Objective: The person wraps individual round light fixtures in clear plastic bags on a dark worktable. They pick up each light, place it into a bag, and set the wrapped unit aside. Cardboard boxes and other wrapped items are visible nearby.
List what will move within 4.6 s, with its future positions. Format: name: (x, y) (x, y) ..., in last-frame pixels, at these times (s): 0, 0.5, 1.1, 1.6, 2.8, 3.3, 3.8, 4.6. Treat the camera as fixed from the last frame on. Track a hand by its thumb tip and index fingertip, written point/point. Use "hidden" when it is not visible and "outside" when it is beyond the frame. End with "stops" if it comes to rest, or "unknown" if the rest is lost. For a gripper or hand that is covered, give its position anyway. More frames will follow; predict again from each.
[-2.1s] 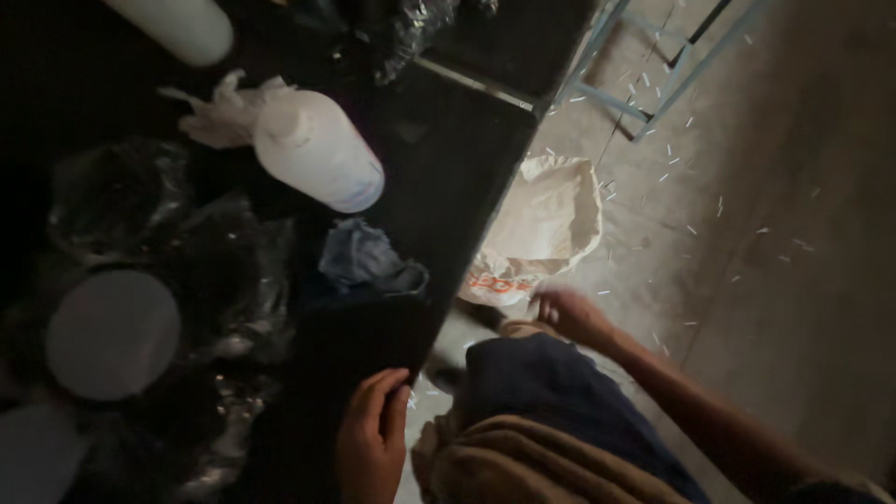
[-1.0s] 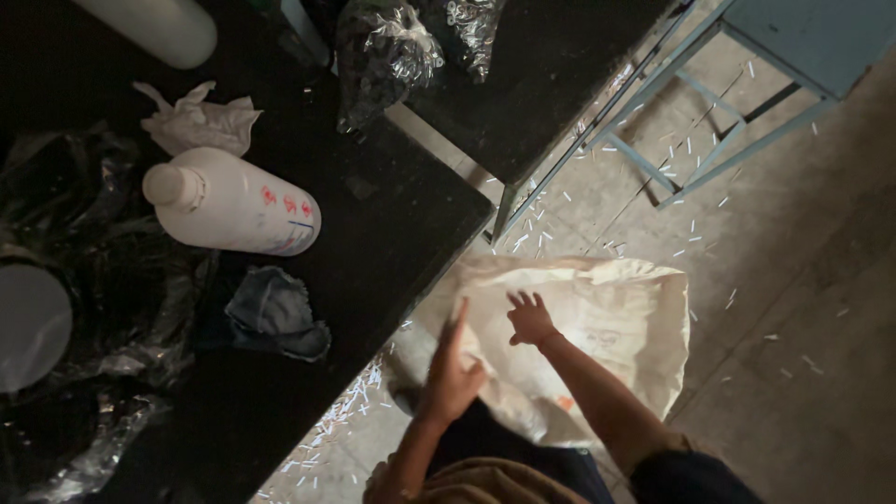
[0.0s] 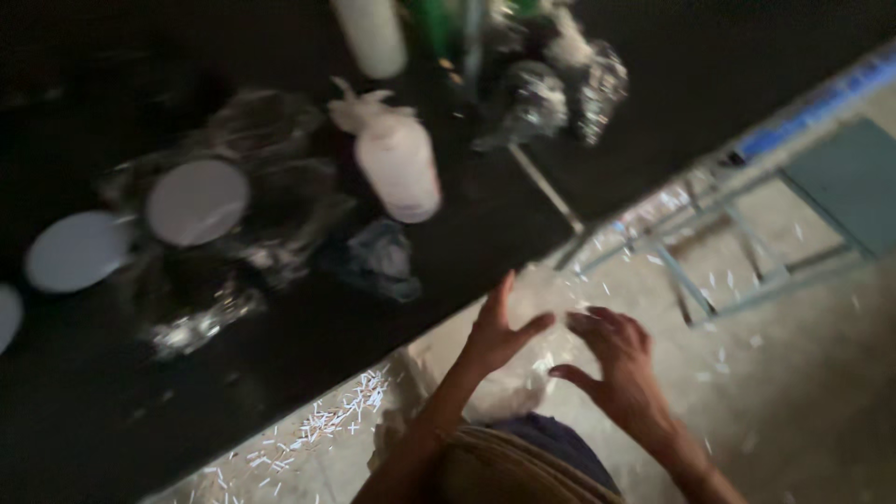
white woven sack with orange print: (483, 361) (452, 383) (477, 354) (515, 255) (515, 255) (515, 255) (515, 255) hidden
bundle of clear plastic bags: (539, 301) (440, 287) (235, 318) (286, 304) outside (373, 22) (356, 35) (209, 150)
clear plastic bag: hidden hidden hidden hidden (300, 98) (282, 82) (118, 67) (83, 308)
left hand: (551, 321)/(509, 272) (417, 359)/(397, 339) (225, 367)/(224, 339) (266, 362)/(257, 335) (243, 105)/(208, 73) (228, 92)/(198, 59) (49, 96)/(29, 103) (31, 384)/(64, 371)
right hand: (556, 373)/(572, 322) (533, 339)/(518, 337) (517, 342)/(500, 336) (541, 279)/(534, 272) outside (408, 19)/(401, 5) outside (123, 319)/(16, 248)

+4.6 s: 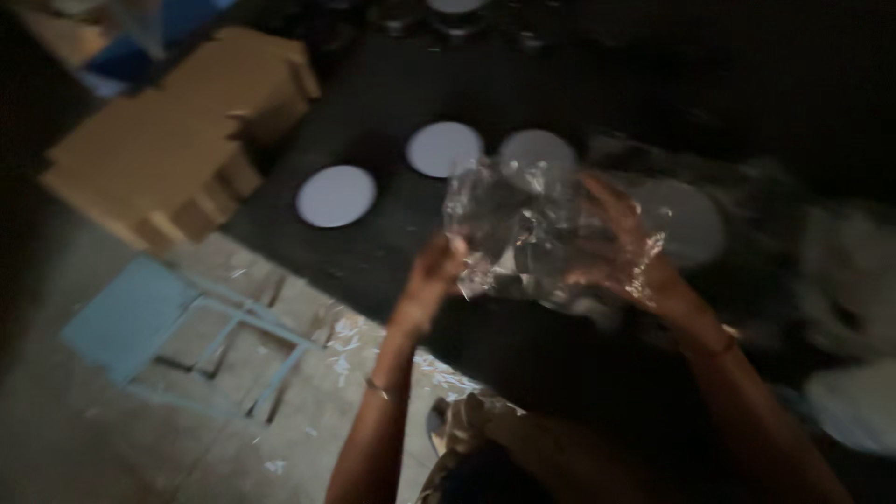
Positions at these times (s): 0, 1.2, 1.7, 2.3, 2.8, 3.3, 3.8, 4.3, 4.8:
round black light with white face: (444, 148) (440, 118) (553, 269) (508, 310) (472, 277) (455, 272) (467, 241) (455, 314) (470, 322)
clear plastic bag: (539, 235) (392, 234) (393, 248) (399, 259) (428, 254) (461, 275) (472, 248) (470, 295) (480, 309)
left hand: (456, 238)/(464, 240) (366, 233)/(334, 220) (456, 256)/(444, 223) (473, 280)/(461, 252) (500, 288)/(488, 258) (423, 340)/(422, 263) (435, 264)/(437, 244) (444, 258)/(450, 263) (461, 266)/(468, 257)
right hand: (567, 280)/(579, 178) (451, 148)/(455, 147) (602, 275)/(599, 255) (536, 307)/(533, 307) (518, 304)/(511, 302) (506, 302)/(505, 287) (560, 260)/(548, 266) (493, 269)/(473, 265) (486, 293)/(486, 293)

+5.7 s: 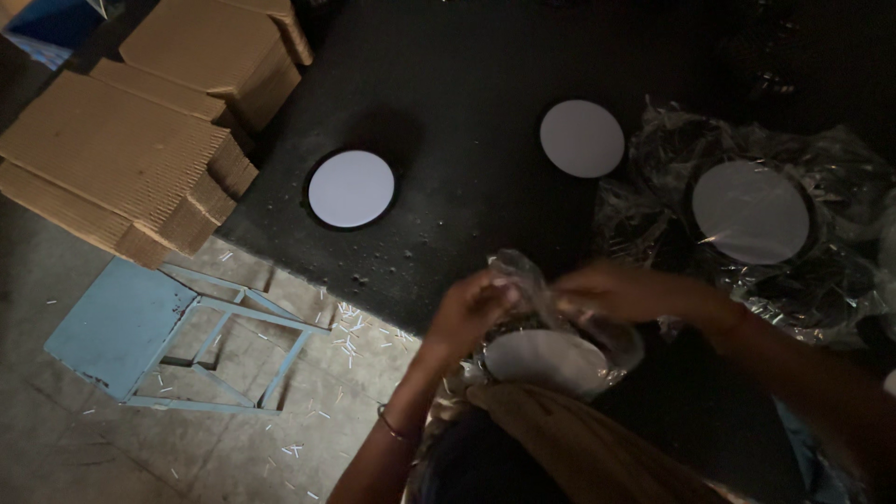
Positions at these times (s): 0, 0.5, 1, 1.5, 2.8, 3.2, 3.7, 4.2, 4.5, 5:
round black light with white face: (546, 361) (552, 356) (551, 355) (552, 360) (544, 364) (545, 371) (697, 230) (738, 201) (774, 213) (774, 213)
clear plastic bag: (549, 336) (552, 332) (556, 335) (556, 346) (546, 353) (546, 365) (704, 233) (737, 201) (773, 211) (773, 211)
left hand: (514, 291)/(522, 282) (506, 274)/(510, 275) (522, 295)/(523, 287) (537, 296)/(532, 281) (530, 313)/(526, 301) (514, 328)/(516, 308) (484, 262)/(485, 239) (497, 290)/(499, 281) (566, 316)/(569, 303) (831, 403)/(838, 380)
right hand: (560, 304)/(551, 313) (565, 309)/(544, 303) (563, 313)/(541, 306) (553, 316)/(535, 306) (549, 315)/(539, 315) (551, 340)/(527, 329) (776, 286)/(793, 220) (695, 270)/(705, 243) outside outside

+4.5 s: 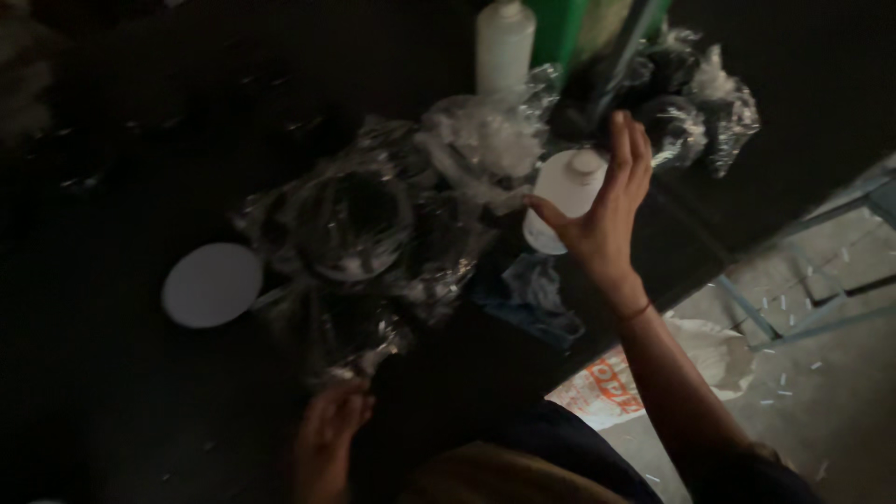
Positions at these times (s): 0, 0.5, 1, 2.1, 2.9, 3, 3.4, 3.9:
bundle of clear plastic bags: (487, 143) (487, 143) (509, 117) (521, 126) (505, 168) (505, 168) hidden hidden
white plastic bottle with printed label: (564, 200) (654, 183) (665, 169) (643, 198) (643, 198) hidden hidden hidden
clear plastic bag: hidden hidden hidden hidden (381, 302) (370, 325) (250, 445) (259, 451)
left hand: (354, 395)/(353, 378) (515, 277)/(505, 259) (494, 154)/(474, 132) (461, 162)/(466, 98) (267, 358)/(221, 358) (266, 366)/(258, 369) outside (194, 484)/(155, 481)
right hand: (525, 203)/(602, 125) (626, 207)/(707, 121) (638, 185)/(649, 157) (553, 155)/(569, 121) (329, 298)/(286, 243) (302, 358)/(247, 281) (317, 480)/(218, 432) (347, 447)/(281, 395)

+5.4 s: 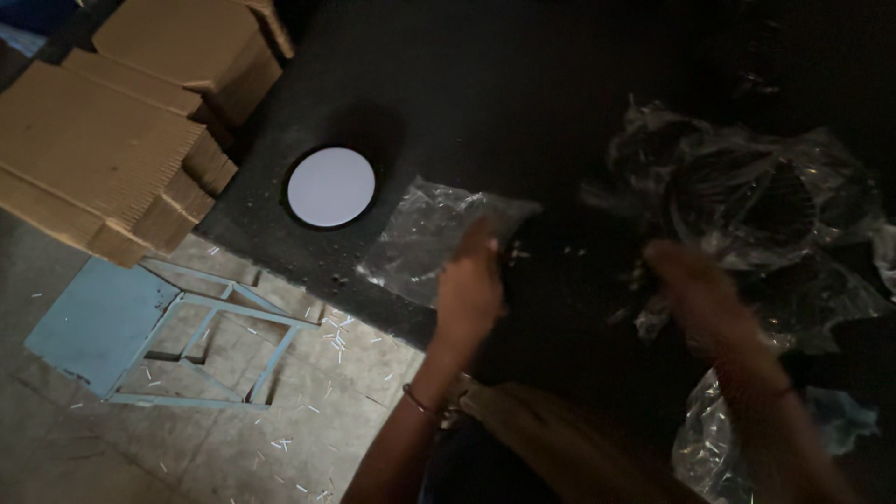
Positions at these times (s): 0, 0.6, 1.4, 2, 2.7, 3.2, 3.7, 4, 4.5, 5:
round black light with white face: (588, 273) (538, 268) (475, 265) (500, 299) (535, 355) (537, 367) (546, 370) (533, 370) (529, 372) (493, 368)
clear plastic bag: (441, 241) (450, 220) (483, 271) (494, 251) (537, 323) (540, 346) (549, 352) (536, 351) (528, 362) (491, 360)
left hand: (491, 247)/(482, 222) (508, 283)/(518, 223) (484, 364)/(477, 278) (461, 251)/(464, 245) (508, 280)/(505, 276) (513, 292)/(518, 288) (548, 344)/(553, 324) (525, 309)/(522, 282) (504, 326)/(524, 329) (480, 316)/(479, 298)
right hand: (656, 252)/(653, 251) (602, 278)/(597, 268) (533, 274)/(518, 264) (618, 239)/(607, 225) (561, 316)/(535, 299) (539, 317)/(532, 315) (538, 312)/(517, 300) (537, 310)/(528, 309) (531, 310)/(523, 317) (500, 364)/(495, 327)

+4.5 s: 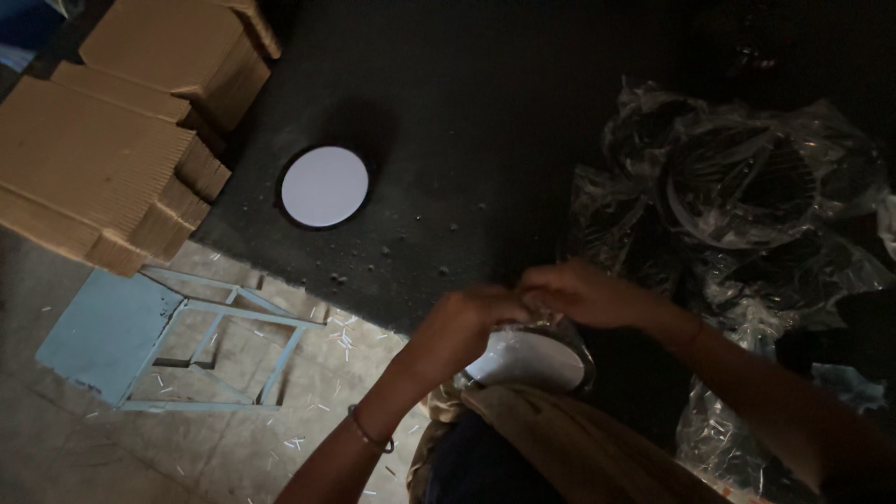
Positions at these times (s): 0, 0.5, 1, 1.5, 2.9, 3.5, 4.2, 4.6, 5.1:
round black light with white face: (529, 360) (491, 358) (521, 344) (565, 221) (546, 121) stops
clear plastic bag: (529, 350) (491, 350) (524, 336) (567, 219) (544, 119) stops
clear plastic bag: (725, 420) (725, 420) (725, 420) (671, 351) (514, 287) (429, 245) (452, 250) (446, 273) (431, 261)
left hand: (503, 315)/(523, 317) (480, 307)/(478, 289) (492, 320)/(477, 308) (524, 238)/(529, 223) (466, 260)/(459, 259) (377, 280)/(315, 254) (475, 318)/(471, 306) (394, 291)/(378, 288) (355, 265)/(349, 259)
right hand: (529, 298)/(523, 306) (500, 353)/(494, 317) (588, 331)/(588, 288) (703, 422)/(700, 392) (541, 251)/(542, 200) (461, 160)/(461, 168) (460, 295)/(447, 260) (403, 292)/(404, 215) (429, 286)/(427, 243)

